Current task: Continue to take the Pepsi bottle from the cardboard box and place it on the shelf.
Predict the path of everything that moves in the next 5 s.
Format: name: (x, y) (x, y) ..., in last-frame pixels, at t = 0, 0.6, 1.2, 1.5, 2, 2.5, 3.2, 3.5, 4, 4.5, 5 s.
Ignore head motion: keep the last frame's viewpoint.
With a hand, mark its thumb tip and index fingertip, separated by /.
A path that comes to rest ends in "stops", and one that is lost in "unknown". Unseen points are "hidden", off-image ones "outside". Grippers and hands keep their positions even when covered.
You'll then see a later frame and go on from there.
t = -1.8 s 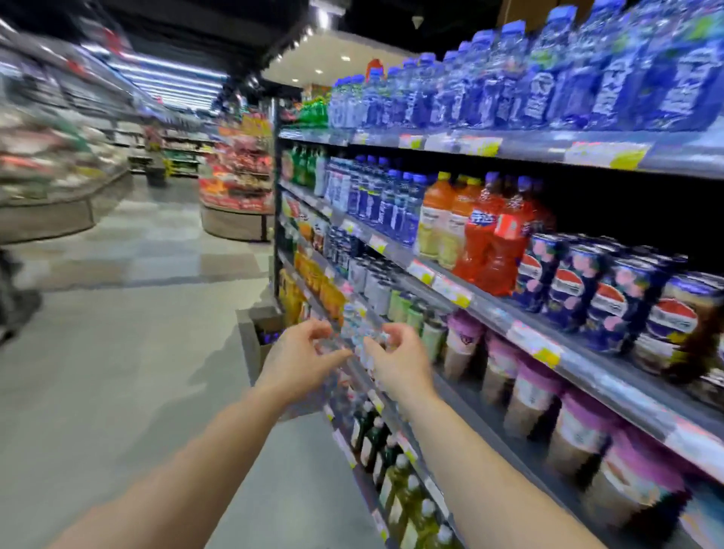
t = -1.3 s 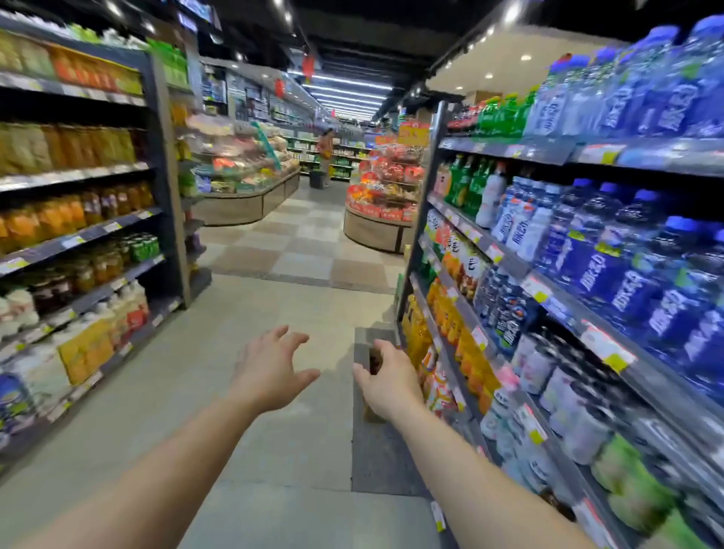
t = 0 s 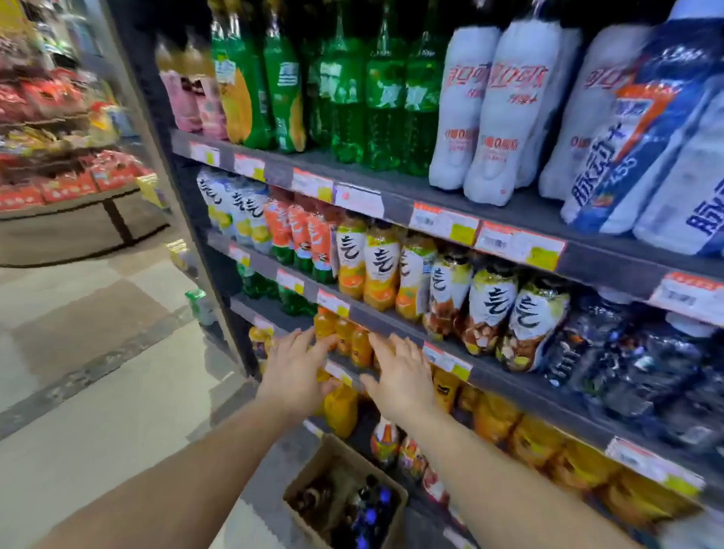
brown Pepsi bottle with black cap: (311, 498) (311, 498) (311, 498) (311, 498) (320, 491) (360, 477) (364, 473) (363, 468) (352, 429) (344, 399) outside
brown Pepsi bottle with black cap: (355, 509) (355, 509) (355, 509) (355, 509) (355, 509) (355, 509) (348, 512) (341, 509) (313, 450) (299, 377) outside
left hand: (335, 378)/(333, 331) (338, 431)/(348, 396) (299, 495)/(317, 472) (303, 488)/(317, 465) (308, 476)/(316, 453) (349, 484)/(353, 463) (366, 503)/(366, 493) (347, 507)/(353, 491) (317, 451)/(324, 439) (329, 378)/(335, 363) outside
right hand: (360, 369)/(374, 329) (375, 457)/(396, 437) (328, 500)/(337, 481) (310, 510)/(311, 485) (317, 490)/(324, 478) (361, 477)/(368, 466) (373, 464)/(380, 456) (371, 459)/(377, 452) (357, 420)/(365, 415) (365, 383)/(373, 378) outside

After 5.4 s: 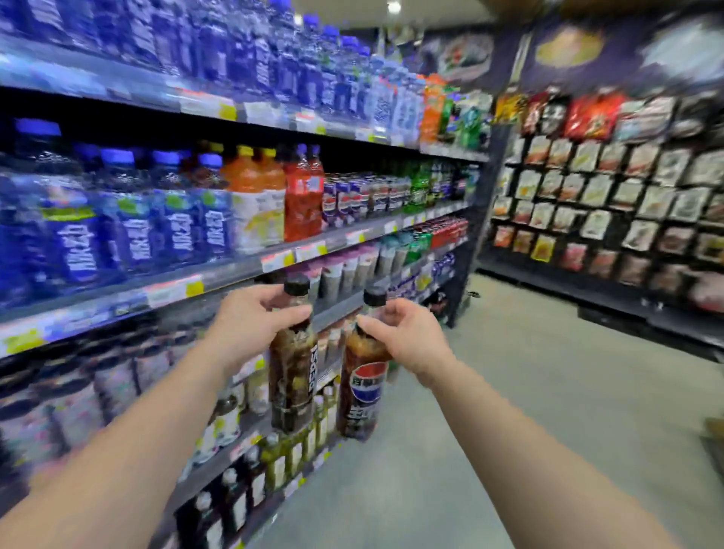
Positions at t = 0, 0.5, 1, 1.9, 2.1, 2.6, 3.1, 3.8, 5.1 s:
brown Pepsi bottle with black cap: (364, 369) (488, 262) (524, 233) (501, 209) (496, 207) (472, 181) (449, 184) (450, 184) (457, 176)
brown Pepsi bottle with black cap: (293, 358) (454, 245) (498, 227) (486, 209) (486, 208) (480, 195) (472, 187) (460, 179) (453, 182)
left hand: (310, 310)/(297, 292) (468, 224)/(461, 218) (505, 209)/(489, 203) (487, 197)/(478, 193) (482, 197)/(471, 194) (469, 186)/(462, 188) (458, 179)/(459, 178) (453, 170)/(450, 168) (456, 184)/(446, 178)
right hand: (355, 317)/(373, 312) (490, 233)/(498, 237) (522, 213)/(526, 216) (499, 194)/(500, 197) (493, 192)/(491, 194) (471, 167)/(470, 169) (447, 168)/(441, 169) (449, 173)/(440, 173) (457, 180)/(452, 175)

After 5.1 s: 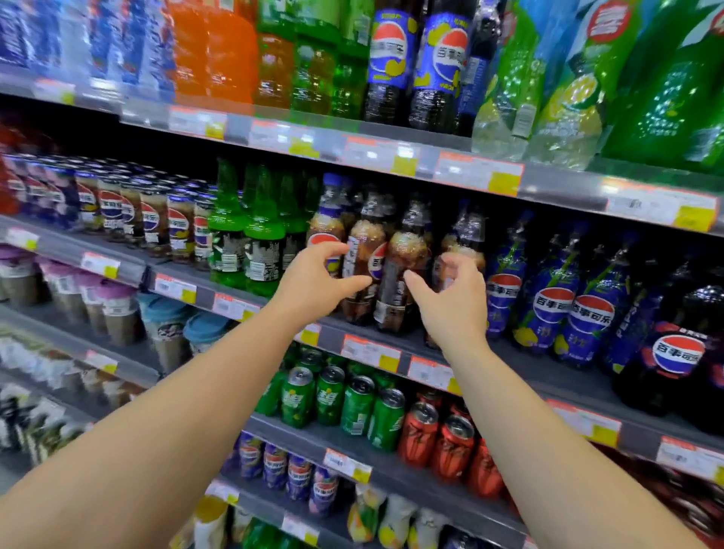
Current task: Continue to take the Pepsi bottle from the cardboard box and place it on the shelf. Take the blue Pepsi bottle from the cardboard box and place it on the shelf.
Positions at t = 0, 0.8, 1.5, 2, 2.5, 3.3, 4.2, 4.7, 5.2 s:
left hand: (369, 274)/(347, 241) outside outside outside outside outside outside outside outside
right hand: (410, 266)/(444, 253) outside outside outside outside outside outside outside outside

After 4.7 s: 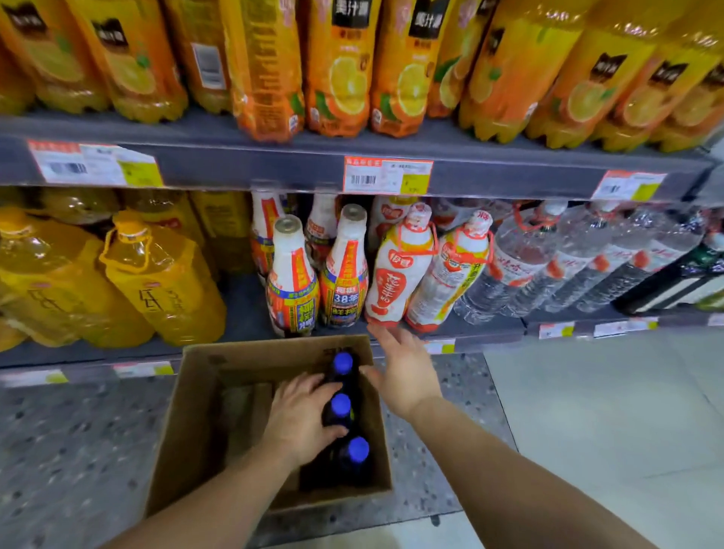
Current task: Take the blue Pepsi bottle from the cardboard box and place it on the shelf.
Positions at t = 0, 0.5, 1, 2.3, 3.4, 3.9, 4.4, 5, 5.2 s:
blue Pepsi bottle with blue cap: (337, 414) (328, 417) (283, 397) hidden hidden hidden hidden outside outside
left hand: (347, 425)/(341, 375) (341, 418)/(336, 390) (296, 403)/(294, 373) unknown
right hand: (363, 367)/(372, 321) (358, 373)/(363, 332) (337, 382)/(341, 345) unknown

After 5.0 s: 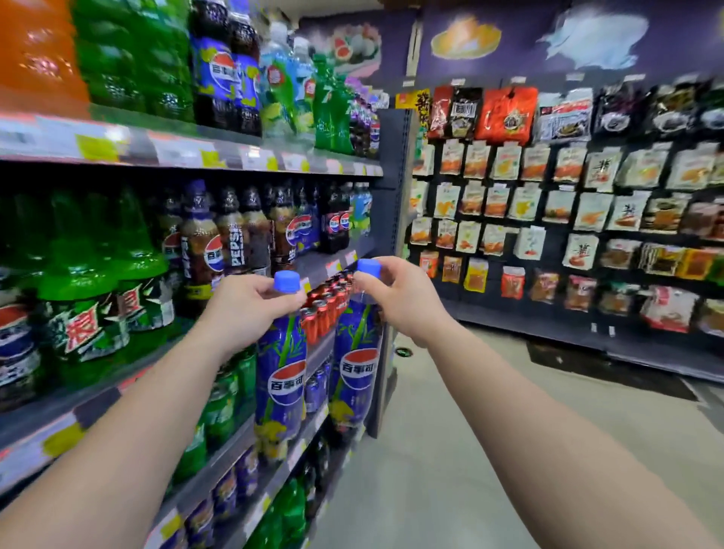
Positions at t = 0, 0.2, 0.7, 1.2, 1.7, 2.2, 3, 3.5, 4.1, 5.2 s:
blue Pepsi bottle with blue cap: (282, 368) (317, 322) (357, 284) (333, 263) (338, 260) (337, 257) (336, 227) (330, 219) (307, 223) hidden
blue Pepsi bottle with blue cap: (356, 349) (378, 310) (407, 250) (371, 208) (374, 204) (360, 207) (365, 205) (365, 205) (365, 205) hidden
left hand: (308, 297)/(304, 294) (335, 270)/(329, 267) (356, 247)/(352, 249) (329, 229)/(325, 231) (332, 228)/(323, 233) (328, 225)/(323, 230) (331, 195)/(329, 197) (338, 187)/(324, 187) (316, 226)/(300, 222) unknown
right hand: (355, 269)/(362, 266) (375, 251)/(378, 250) (379, 224)/(378, 226) (333, 185)/(337, 187) (316, 186)/(317, 189) (300, 197)/(292, 184) (321, 223)/(315, 217) (331, 242)/(322, 229) (311, 243)/(309, 232) outside

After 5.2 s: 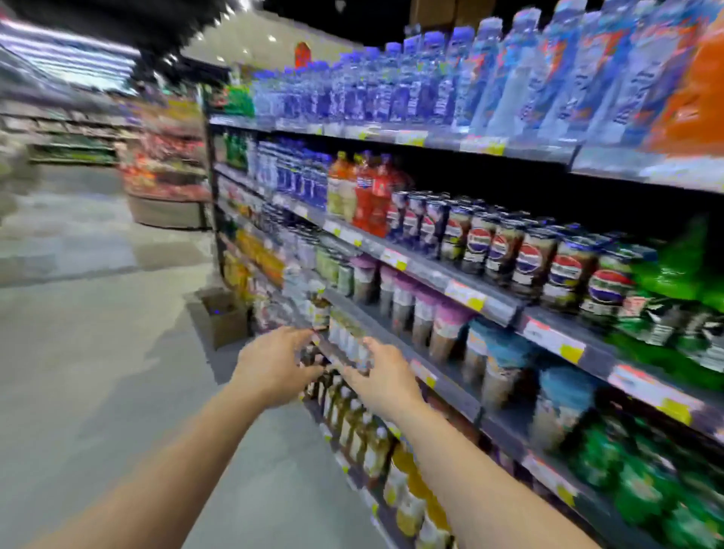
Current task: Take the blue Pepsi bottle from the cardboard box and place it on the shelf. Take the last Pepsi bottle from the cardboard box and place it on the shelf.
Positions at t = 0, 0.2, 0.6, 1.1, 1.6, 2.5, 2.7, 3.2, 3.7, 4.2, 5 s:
blue Pepsi bottle with blue cap: hidden hidden (211, 313) (211, 313) (211, 313) (211, 313) (211, 313) (209, 317) (210, 270) (206, 212) (215, 218)
left hand: (330, 363)/(317, 330) (243, 347)/(235, 314) (173, 273)/(160, 255) (141, 228)/(132, 216) (182, 215)/(179, 207) (204, 262)/(208, 255) (207, 283)/(211, 277) (207, 301)/(212, 294) (206, 272)/(211, 264) (211, 217)/(218, 210) (237, 225)/(256, 219)
right hand: (341, 365)/(356, 343) (254, 337)/(268, 314) (195, 267)/(201, 255) (155, 226)/(162, 219) (194, 218)/(202, 213) (211, 273)/(221, 269) (209, 297)/(219, 292) (208, 318)/(213, 317) (209, 271)/(214, 271) (212, 211)/(215, 210) (225, 204)/(224, 202)

